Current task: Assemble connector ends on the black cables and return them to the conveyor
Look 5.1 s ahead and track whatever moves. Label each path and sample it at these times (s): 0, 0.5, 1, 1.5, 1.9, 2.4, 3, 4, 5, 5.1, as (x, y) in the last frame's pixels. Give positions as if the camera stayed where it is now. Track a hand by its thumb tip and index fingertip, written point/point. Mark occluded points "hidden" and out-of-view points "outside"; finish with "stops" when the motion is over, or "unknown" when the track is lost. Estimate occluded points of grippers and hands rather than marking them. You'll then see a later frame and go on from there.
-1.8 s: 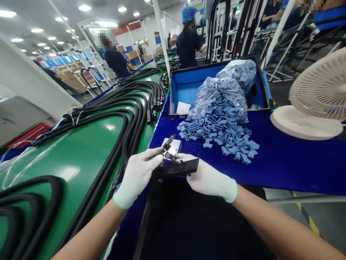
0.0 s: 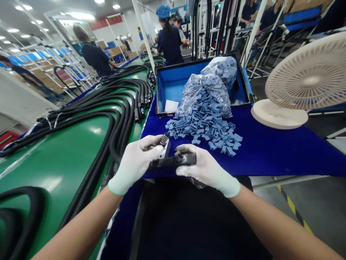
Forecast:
black corrugated hose with connector: (161, 162) (170, 159) (157, 152) (104, 127) (128, 123) (133, 121) (63, 214) (71, 253) hidden hidden
black corrugated hose with connector: hidden hidden hidden hidden hidden hidden hidden (95, 181) (157, 172) (157, 173)
yellow-handled cutting pliers: hidden (190, 159) (190, 159) (190, 159) (190, 159) (190, 159) (190, 159) (190, 159) (172, 158) (171, 159)
small blue plastic clip: hidden hidden hidden hidden (187, 142) (145, 141) outside outside hidden hidden
left hand: (163, 146)/(164, 137) (172, 163)/(180, 158) (167, 165)/(166, 163) (129, 128)/(127, 125) (145, 126)/(144, 123) (146, 127)/(146, 124) (75, 193)/(78, 187) (88, 172)/(73, 161) (156, 151)/(157, 145) (156, 151)/(157, 145)
right hand: (178, 169)/(177, 150) (175, 176)/(174, 155) (177, 165)/(180, 150) (196, 142)/(198, 142) (185, 146)/(182, 143) (144, 147)/(152, 149) (150, 152)/(150, 150) (130, 212)/(124, 196) (177, 166)/(157, 165) (176, 165)/(154, 163)

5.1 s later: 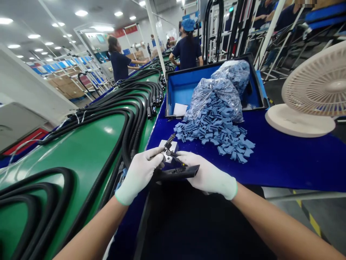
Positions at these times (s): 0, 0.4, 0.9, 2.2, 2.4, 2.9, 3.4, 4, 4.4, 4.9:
black corrugated hose with connector: (165, 175) (164, 176) (167, 178) (167, 166) (173, 164) (180, 169) (175, 162) (151, 139) (138, 126) (142, 125)
yellow-handled cutting pliers: (180, 162) (181, 162) (184, 163) (207, 156) (211, 154) stops
small blue plastic clip: hidden hidden hidden hidden hidden hidden hidden hidden (182, 139) (152, 144)
left hand: (165, 153)/(166, 148) (162, 154)/(166, 149) (167, 156)/(171, 153) (172, 140)/(171, 135) (180, 152)/(181, 144) (181, 170)/(189, 171) (179, 172)/(179, 161) unknown
right hand: (183, 169)/(163, 165) (186, 171)/(168, 167) (186, 170)/(181, 171) (190, 173)/(190, 152) (191, 165)/(189, 155) (188, 182)/(181, 152) (187, 176)/(182, 158) (180, 140)/(182, 139) (181, 143)/(182, 140) (154, 150)/(160, 150)

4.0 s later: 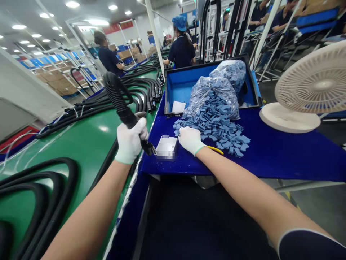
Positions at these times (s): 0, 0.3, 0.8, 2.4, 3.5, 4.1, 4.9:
black corrugated hose with connector: (154, 133) (141, 120) (144, 120) (96, 213) hidden hidden hidden
black corrugated hose with connector: hidden hidden hidden (111, 175) (164, 158) (158, 160) (165, 155)
yellow-handled cutting pliers: (212, 149) (212, 149) (212, 149) (212, 149) (183, 146) (185, 151) hidden
small blue plastic clip: hidden (182, 134) (154, 139) (97, 221) hidden hidden hidden
right hand: (180, 136)/(182, 135) (181, 138)/(182, 135) (155, 145)/(161, 145) (138, 209)/(129, 189) (189, 159)/(173, 149) (188, 157)/(186, 157) unknown

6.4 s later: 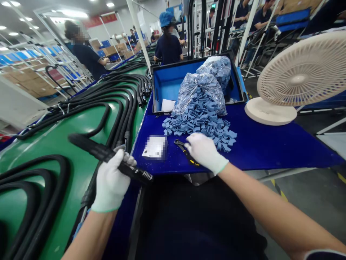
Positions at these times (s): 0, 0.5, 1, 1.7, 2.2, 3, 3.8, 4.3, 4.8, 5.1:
black corrugated hose with connector: (105, 154) (124, 121) (125, 122) (123, 122) (49, 199) hidden hidden hidden hidden hidden
black corrugated hose with connector: hidden hidden hidden hidden hidden hidden hidden outside (107, 166) (154, 178)
small blue plastic clip: hidden hidden (178, 136) (138, 141) (50, 226) hidden hidden hidden hidden hidden
left hand: (127, 149)/(126, 148) (140, 123)/(139, 120) (141, 126)/(140, 124) (140, 127)/(140, 124) (66, 192)/(54, 182) outside (56, 180)/(49, 184) (62, 233)/(52, 239) (107, 172)/(104, 162) (147, 183)/(152, 181)
right hand: (184, 148)/(186, 147) (193, 142)/(190, 137) (179, 143)/(175, 140) (138, 147)/(147, 147) (152, 162)/(145, 147) (151, 164)/(138, 146) (150, 162)/(142, 146) (144, 165)/(139, 147) (140, 191)/(131, 178) (167, 190)/(162, 189)

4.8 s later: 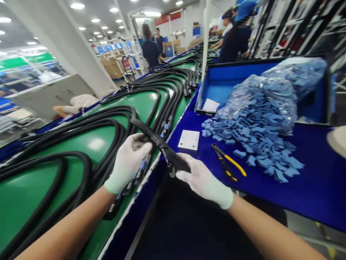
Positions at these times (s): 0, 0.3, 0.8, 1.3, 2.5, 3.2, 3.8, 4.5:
black corrugated hose with connector: (158, 142) (195, 169) (191, 167) (189, 158) (191, 154) (196, 147) (200, 144) (185, 144)
yellow-handled cutting pliers: (227, 162) (227, 162) (222, 153) (204, 150) (201, 149) hidden hidden hidden
left hand: (158, 147)/(156, 138) (185, 171)/(192, 171) (189, 154)/(190, 149) (190, 141)/(191, 140) (200, 136)/(201, 132) (199, 151)/(205, 147) (204, 153)/(208, 140) (195, 150)/(193, 155)
right hand: (177, 174)/(172, 160) (208, 187)/(201, 183) (227, 166)/(228, 163) (212, 168)/(197, 156) (204, 161)/(202, 161) (202, 158)/(205, 140) (207, 157)/(208, 143) (204, 161)/(211, 148)

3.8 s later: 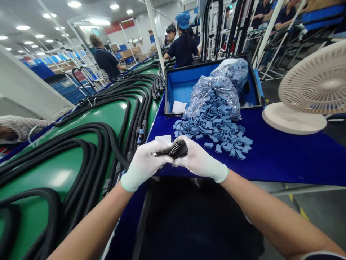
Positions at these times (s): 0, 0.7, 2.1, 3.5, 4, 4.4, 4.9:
black corrugated hose with connector: (167, 152) (153, 155) (141, 122) hidden hidden hidden hidden
black corrugated hose with connector: hidden hidden hidden (65, 202) (141, 192) (141, 176) (148, 177)
yellow-handled cutting pliers: hidden hidden (196, 161) (196, 161) (196, 161) (191, 146) (168, 161)
left hand: (173, 159)/(173, 145) (163, 158)/(165, 163) (154, 126)/(153, 124) (48, 179)/(60, 176) (139, 179)/(144, 173) (142, 157)/(145, 152) (147, 154)/(155, 149)
right hand: (176, 162)/(174, 148) (174, 167)/(179, 152) (151, 145)/(160, 143) (108, 228)/(103, 213) (169, 173)/(179, 169) (191, 154)/(189, 151) (169, 165)/(156, 166)

